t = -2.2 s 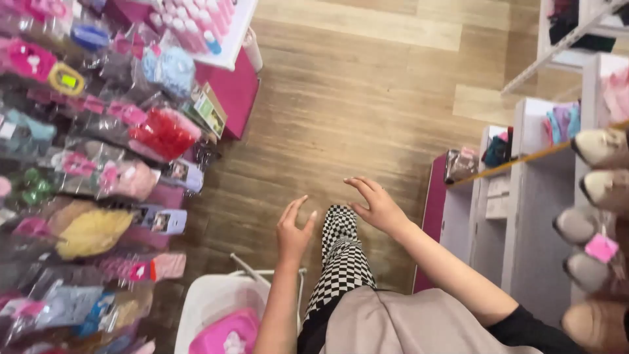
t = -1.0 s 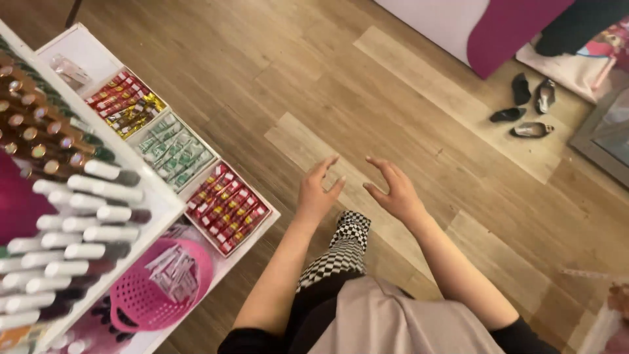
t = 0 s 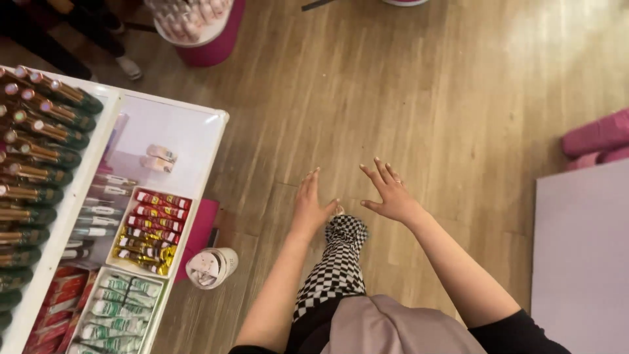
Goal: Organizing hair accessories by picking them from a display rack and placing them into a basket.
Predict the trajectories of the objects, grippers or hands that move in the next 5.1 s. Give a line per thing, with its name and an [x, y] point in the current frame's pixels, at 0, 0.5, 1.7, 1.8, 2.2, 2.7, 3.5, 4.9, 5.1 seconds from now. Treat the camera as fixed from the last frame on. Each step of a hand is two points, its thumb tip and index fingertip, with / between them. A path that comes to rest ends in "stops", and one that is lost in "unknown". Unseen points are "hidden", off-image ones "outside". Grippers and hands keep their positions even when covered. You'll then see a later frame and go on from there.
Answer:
left hand: [337, 201]/[318, 169] [339, 38]/[338, 37] outside outside outside outside outside outside outside
right hand: [361, 204]/[361, 167] [366, 51]/[366, 24] outside outside outside outside outside outside outside

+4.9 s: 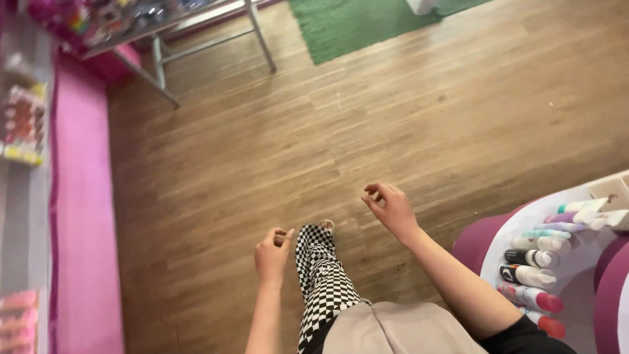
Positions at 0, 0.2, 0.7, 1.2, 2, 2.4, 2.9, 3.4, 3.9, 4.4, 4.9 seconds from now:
left hand: [292, 231]/[284, 235] [322, 166]/[322, 157] [458, 77]/[463, 67] outside outside outside outside outside outside outside outside
right hand: [365, 197]/[366, 191] [391, 141]/[391, 139] [489, 85]/[495, 81] outside outside outside outside outside outside outside outside

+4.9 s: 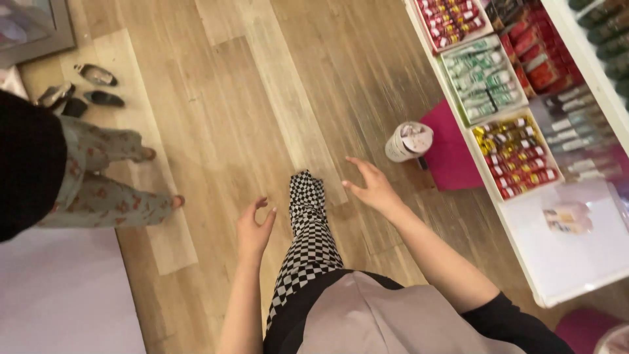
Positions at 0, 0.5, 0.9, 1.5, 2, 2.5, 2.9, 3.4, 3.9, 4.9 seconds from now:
left hand: [275, 210]/[266, 197] outside outside outside outside outside outside outside outside outside
right hand: [342, 183]/[348, 157] outside outside outside outside outside outside outside outside outside

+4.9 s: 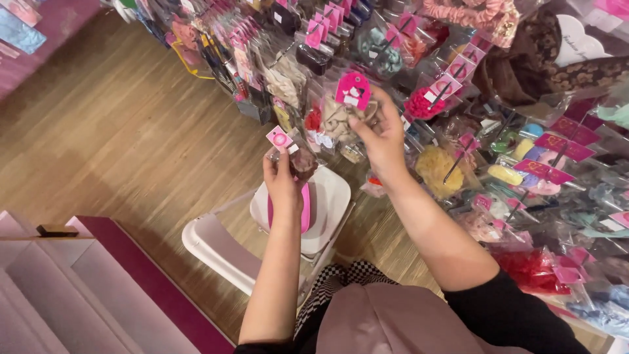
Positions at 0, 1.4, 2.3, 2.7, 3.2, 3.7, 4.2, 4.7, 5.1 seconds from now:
brown scrunchie packet: [295, 159] [298, 213] [298, 213] [298, 213] [298, 213] [298, 213] hidden hidden hidden
beige scrunchie packet: [346, 114] [280, 212] [280, 211] [280, 210] [280, 210] [280, 210] hidden hidden hidden
left hand: [283, 147]/[283, 145] [262, 215]/[262, 209] [281, 178]/[282, 168] [240, 140]/[242, 131] [193, 117]/[197, 111] [193, 109]/[194, 100] [176, 3]/outside outside outside
right hand: [348, 118]/[369, 84] [280, 217]/[295, 209] [306, 192]/[310, 182] [257, 143]/[264, 137] [213, 134]/[221, 128] [219, 141]/[227, 137] [201, 37]/[209, 25] outside outside

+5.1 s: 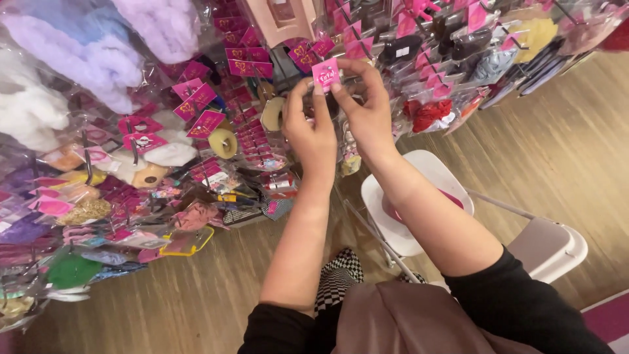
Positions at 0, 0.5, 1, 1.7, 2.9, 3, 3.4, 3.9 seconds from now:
dark hair tie packet with pink label: [329, 93] [343, 104] [335, 125] [371, 132] hidden hidden hidden hidden
tan hair tie packet: [360, 64] [360, 64] [347, 67] [387, 141] hidden hidden hidden hidden
left hand: [316, 90]/[314, 82] [329, 98]/[327, 90] [324, 120]/[322, 116] [367, 125]/[364, 122] [389, 106]/[377, 92] [392, 97]/[377, 78] [384, 98]/[371, 84] [383, 77]/[375, 61]
right hand: [333, 85]/[337, 64] [382, 87]/[379, 75] [368, 50]/[366, 45] [388, 113]/[392, 95] [416, 97]/[424, 78] [406, 78]/[417, 58] [412, 65]/[417, 58] [412, 68]/[423, 47]

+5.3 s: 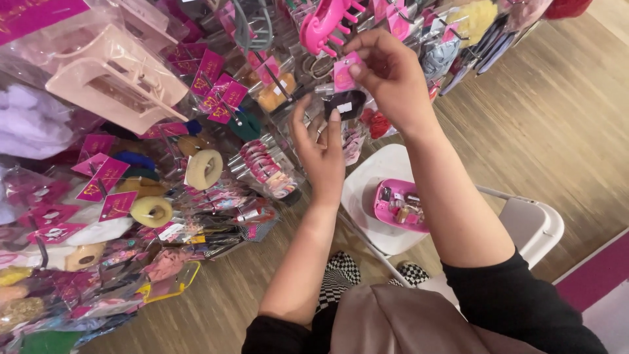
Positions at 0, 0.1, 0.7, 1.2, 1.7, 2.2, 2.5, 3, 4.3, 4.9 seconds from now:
black hair tie packet: [344, 101] [348, 103] [406, 180] [392, 192] hidden hidden hidden hidden hidden hidden
orange hair tie packet: [276, 91] [276, 91] [276, 91] [276, 91] [276, 91] [276, 91] [266, 110] [281, 111] [311, 143] [320, 144]
packet of thin hair elastics: [316, 67] [316, 67] [316, 67] [316, 67] [316, 67] [316, 67] [316, 67] [316, 67] [316, 67] [341, 104]
left hand: [334, 115]/[311, 98] [339, 120]/[319, 100] [397, 189]/[391, 175] [383, 191]/[378, 178] [291, 166]/[276, 157] [287, 161]/[273, 149] [296, 147]/[281, 132] [290, 147]/[276, 135] [297, 147]/[293, 144] [303, 147]/[294, 143]
right hand: [350, 68]/[347, 53] [351, 71]/[353, 44] [408, 164]/[408, 156] [415, 193]/[414, 178] [326, 153]/[322, 139] [295, 85]/[289, 61] [284, 76]/[266, 67] [287, 86]/[284, 83] [320, 55]/[318, 36] [341, 78]/[346, 48]

